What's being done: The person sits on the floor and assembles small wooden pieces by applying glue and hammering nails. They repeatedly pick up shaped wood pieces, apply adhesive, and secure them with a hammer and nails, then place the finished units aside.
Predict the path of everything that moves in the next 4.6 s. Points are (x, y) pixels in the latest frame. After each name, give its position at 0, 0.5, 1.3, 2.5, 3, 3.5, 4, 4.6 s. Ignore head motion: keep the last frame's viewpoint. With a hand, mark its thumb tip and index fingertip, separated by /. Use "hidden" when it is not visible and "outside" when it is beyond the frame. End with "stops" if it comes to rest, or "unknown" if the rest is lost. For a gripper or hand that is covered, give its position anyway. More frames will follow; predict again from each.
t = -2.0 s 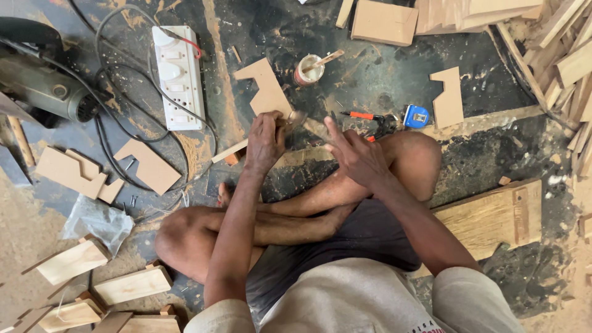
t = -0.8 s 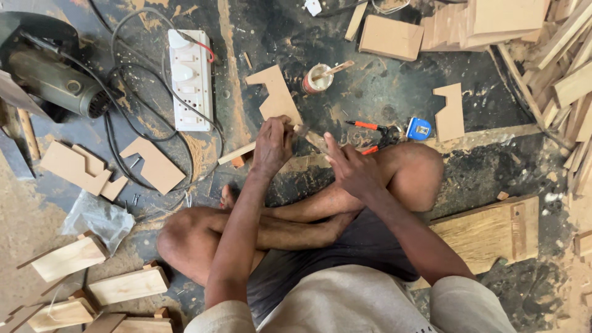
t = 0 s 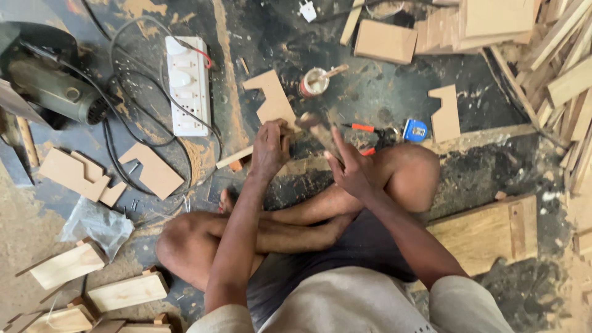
wooden-handled hammer: (320, 132) (311, 109) (308, 107) (298, 111) (302, 103) (314, 128) (330, 138) (312, 138)
right hand: (326, 157)/(336, 128) (298, 130)/(308, 122) (296, 129)/(304, 124) (298, 133)/(304, 118) (298, 126)/(306, 119) (321, 149)/(328, 124) (330, 159)/(338, 139) (322, 162)/(324, 139)

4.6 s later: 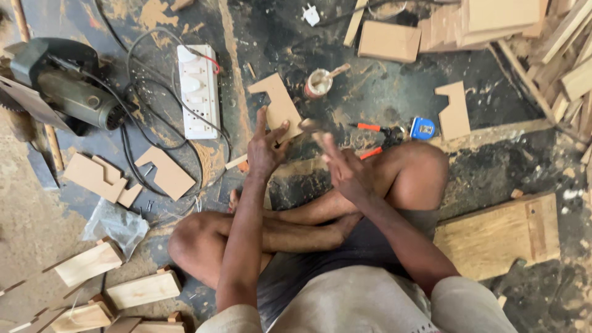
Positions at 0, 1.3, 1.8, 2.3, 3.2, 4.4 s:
wooden-handled hammer: (317, 137) (310, 138) (326, 129) (308, 137) (322, 128) (305, 104)
left hand: (290, 143)/(286, 124) (288, 143)/(286, 123) (291, 142)/(287, 124) (290, 143)/(287, 123) (285, 146)/(287, 124) (288, 143)/(258, 102)
right hand: (328, 161)/(329, 138) (325, 158)/(323, 135) (329, 151)/(335, 130) (324, 157)/(323, 134) (317, 149)/(331, 121) (302, 125)/(316, 93)

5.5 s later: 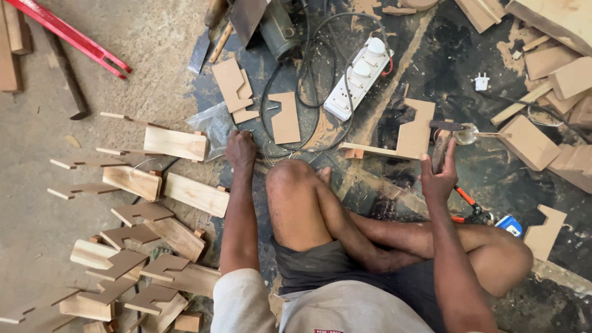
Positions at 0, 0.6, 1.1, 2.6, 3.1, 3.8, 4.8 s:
wooden-handled hammer: (442, 142) (436, 143) (434, 147) (433, 148) (436, 153) (424, 176) (435, 176)
left hand: (248, 130)/(248, 131) (244, 134)/(240, 132) (285, 122)/(282, 110) (388, 155)/(388, 150) (391, 159)/(392, 154) stops
right hand: (425, 156)/(454, 137) (419, 159)/(448, 141) (418, 161)/(448, 145) (415, 162)/(446, 149) (425, 171)/(451, 156) (416, 196)/(433, 174) (425, 195)/(449, 177)

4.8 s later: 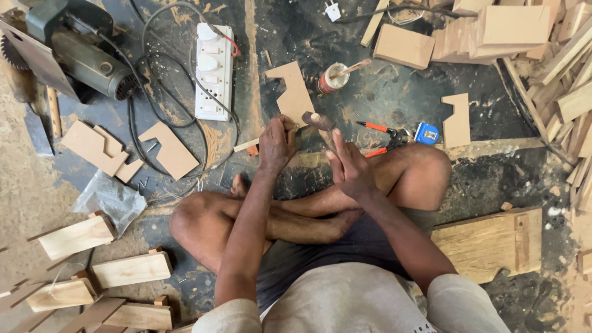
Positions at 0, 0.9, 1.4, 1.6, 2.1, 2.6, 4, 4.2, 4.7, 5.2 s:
wooden-handled hammer: (325, 131) (320, 130) (320, 131) (324, 110) (319, 99) (331, 113) (336, 133) (321, 131) (331, 134) (316, 133)
left hand: (292, 127)/(287, 124) (285, 131)/(288, 124) (289, 128)/(287, 123) (288, 132)/(287, 123) (295, 132)/(274, 90) (289, 135)/(277, 94) stops
right hand: (328, 152)/(334, 127) (324, 154)/(330, 126) (322, 152)/(330, 124) (317, 131)/(334, 104) (311, 119)/(330, 92) (327, 130)/(339, 104) (331, 152)/(336, 130) (325, 152)/(331, 128) (326, 155)/(325, 137) (323, 154)/(326, 129)

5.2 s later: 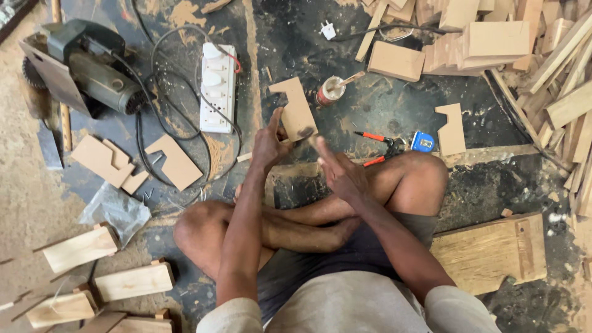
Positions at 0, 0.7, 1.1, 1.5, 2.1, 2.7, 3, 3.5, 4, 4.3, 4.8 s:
wooden-handled hammer: (314, 142) (316, 138) (316, 142) (315, 141) (334, 152) (336, 138) (348, 142) (348, 142) (341, 141) (354, 127) (363, 125)
wooden plank assembly with notched side panel: (297, 116) (297, 116) (298, 116) (297, 115) (288, 128) (280, 150) (277, 152) (281, 159) (278, 153) (277, 152) (283, 138)
left hand: (291, 144)/(279, 106) (290, 147)/(280, 109) (292, 144)/(279, 108) (293, 143)/(280, 106) (285, 136)/(265, 104) (258, 143)/(259, 127) (256, 144)/(256, 132) (269, 165)/(258, 154) (251, 162)/(252, 156) (253, 162)/(252, 157) (266, 146)/(260, 145)
right hand: (322, 163)/(324, 138) (322, 160)/(324, 137) (320, 162)/(320, 137) (321, 163)/(321, 139) (336, 172)/(346, 152) (340, 150)/(339, 128) (291, 198)/(299, 158) (312, 167)/(294, 144) (336, 146)/(328, 122) (357, 130)/(346, 111) (351, 130)/(363, 103)

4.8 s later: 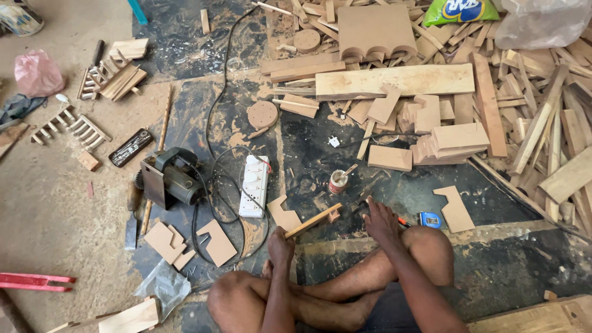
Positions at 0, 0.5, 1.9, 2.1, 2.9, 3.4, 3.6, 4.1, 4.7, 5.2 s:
wooden plank assembly with notched side panel: (304, 224) (309, 228) (314, 232) (314, 229) (313, 234) (313, 233) (314, 232) (317, 229) stops
thin wooden glue stick: (350, 171) (350, 171) (349, 173) (349, 173) (371, 176) (380, 186) (370, 195) (333, 231) (327, 233) (328, 237)
left hand: (290, 232)/(285, 231) (293, 235)/(288, 233) (298, 240)/(293, 236) (296, 237)/(293, 236) (295, 241)/(292, 240) stops
right hand: (363, 216)/(369, 193) (358, 215)/(364, 196) (348, 175)/(348, 171) (347, 174)/(346, 170) (374, 170)/(377, 167) (394, 182)/(407, 177) (390, 190)/(399, 185) (346, 223)/(357, 216) (338, 228)/(348, 223) (341, 238)/(348, 233)

